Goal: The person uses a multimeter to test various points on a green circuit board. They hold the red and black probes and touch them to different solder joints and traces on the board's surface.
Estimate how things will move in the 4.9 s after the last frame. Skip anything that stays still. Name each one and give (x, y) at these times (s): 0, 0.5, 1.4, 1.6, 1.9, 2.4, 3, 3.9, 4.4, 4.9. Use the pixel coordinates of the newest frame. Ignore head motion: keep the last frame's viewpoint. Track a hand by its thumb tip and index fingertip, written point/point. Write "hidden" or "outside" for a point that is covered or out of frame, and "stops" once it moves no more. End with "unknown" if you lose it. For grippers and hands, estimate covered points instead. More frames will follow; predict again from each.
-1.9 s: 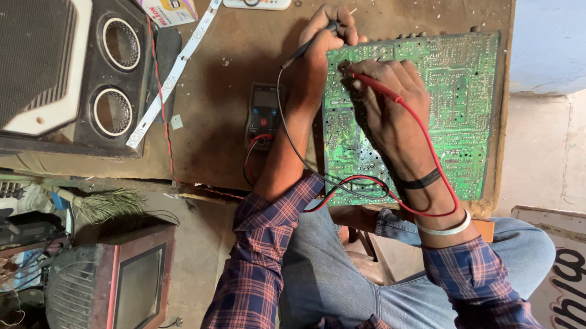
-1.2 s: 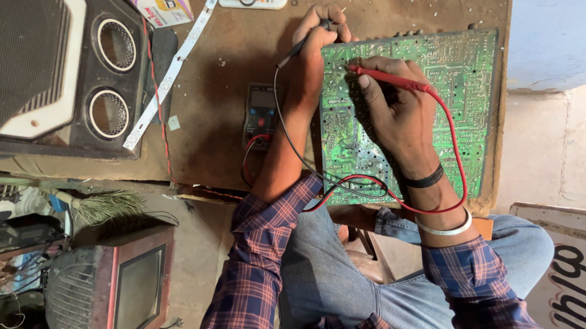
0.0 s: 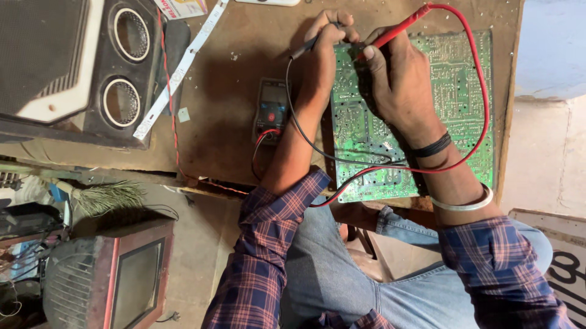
red multimeter probe: (392, 34) (406, 29) (398, 35) (393, 36) (368, 54) (319, 63) (60, 284) (89, 252) (116, 248) (305, 122)
black multimeter probe: (311, 42) (311, 44) (310, 44) (308, 44) (307, 44) (249, 86) (48, 309) (67, 279) (83, 267) (230, 114)
green circuit board: (412, 117) (413, 117) (412, 117) (411, 118) (410, 116) (359, 135) (172, 262) (184, 247) (195, 239) (339, 149)
left hand: (337, 34)/(348, 25) (337, 33)/(348, 24) (334, 32)/(346, 24) (334, 34)/(345, 25) (332, 33)/(342, 24) (272, 73)/(279, 80) (65, 269)/(75, 251) (46, 286)/(78, 264) (73, 266)/(88, 243) (230, 108)/(240, 102)
right hand: (367, 48)/(373, 45) (383, 42)/(384, 40) (374, 47)/(377, 42) (367, 49)/(372, 42) (347, 68)/(349, 58) (305, 86)/(304, 86) (73, 310)/(80, 293) (101, 284)/(105, 265) (120, 270)/(114, 253) (284, 132)/(277, 121)

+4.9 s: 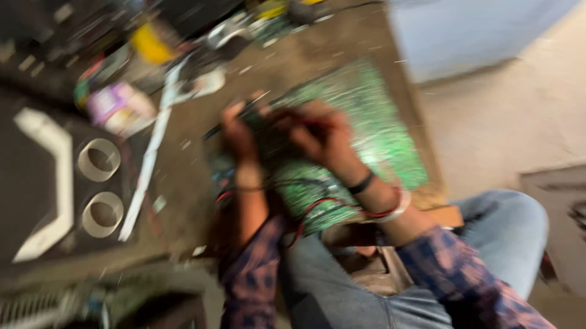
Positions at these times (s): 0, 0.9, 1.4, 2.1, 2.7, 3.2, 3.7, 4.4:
red multimeter probe: (307, 119) (401, 90) (403, 85) (402, 83) stops
black multimeter probe: (233, 115) (310, 59) (307, 57) stops
green circuit board: (341, 146) (407, 126) stops
left hand: (234, 109)/(243, 104) (322, 47)/(343, 58) (322, 44)/(340, 55) (321, 40)/(341, 53) stops
right hand: (286, 129)/(279, 118) (385, 86)/(382, 83) (388, 78)/(383, 77) (386, 76)/(382, 73) (384, 75)/(382, 70) stops

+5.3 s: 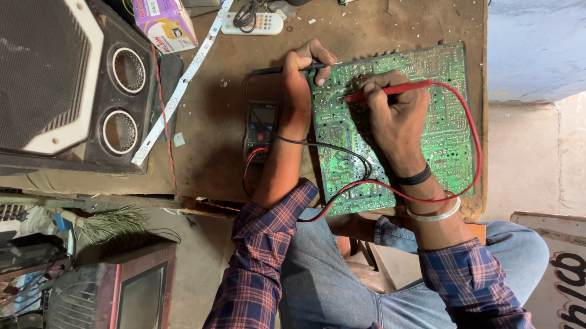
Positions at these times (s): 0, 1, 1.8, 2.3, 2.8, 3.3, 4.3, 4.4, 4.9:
red multimeter probe: (389, 90) (379, 97) (369, 112) (373, 107) (371, 104) stops
right hand: (374, 86)/(368, 88) (363, 99)/(358, 101) (345, 110)/(340, 101) (354, 101)/(344, 97) (347, 101)/(339, 96) (345, 98)/(337, 94) stops

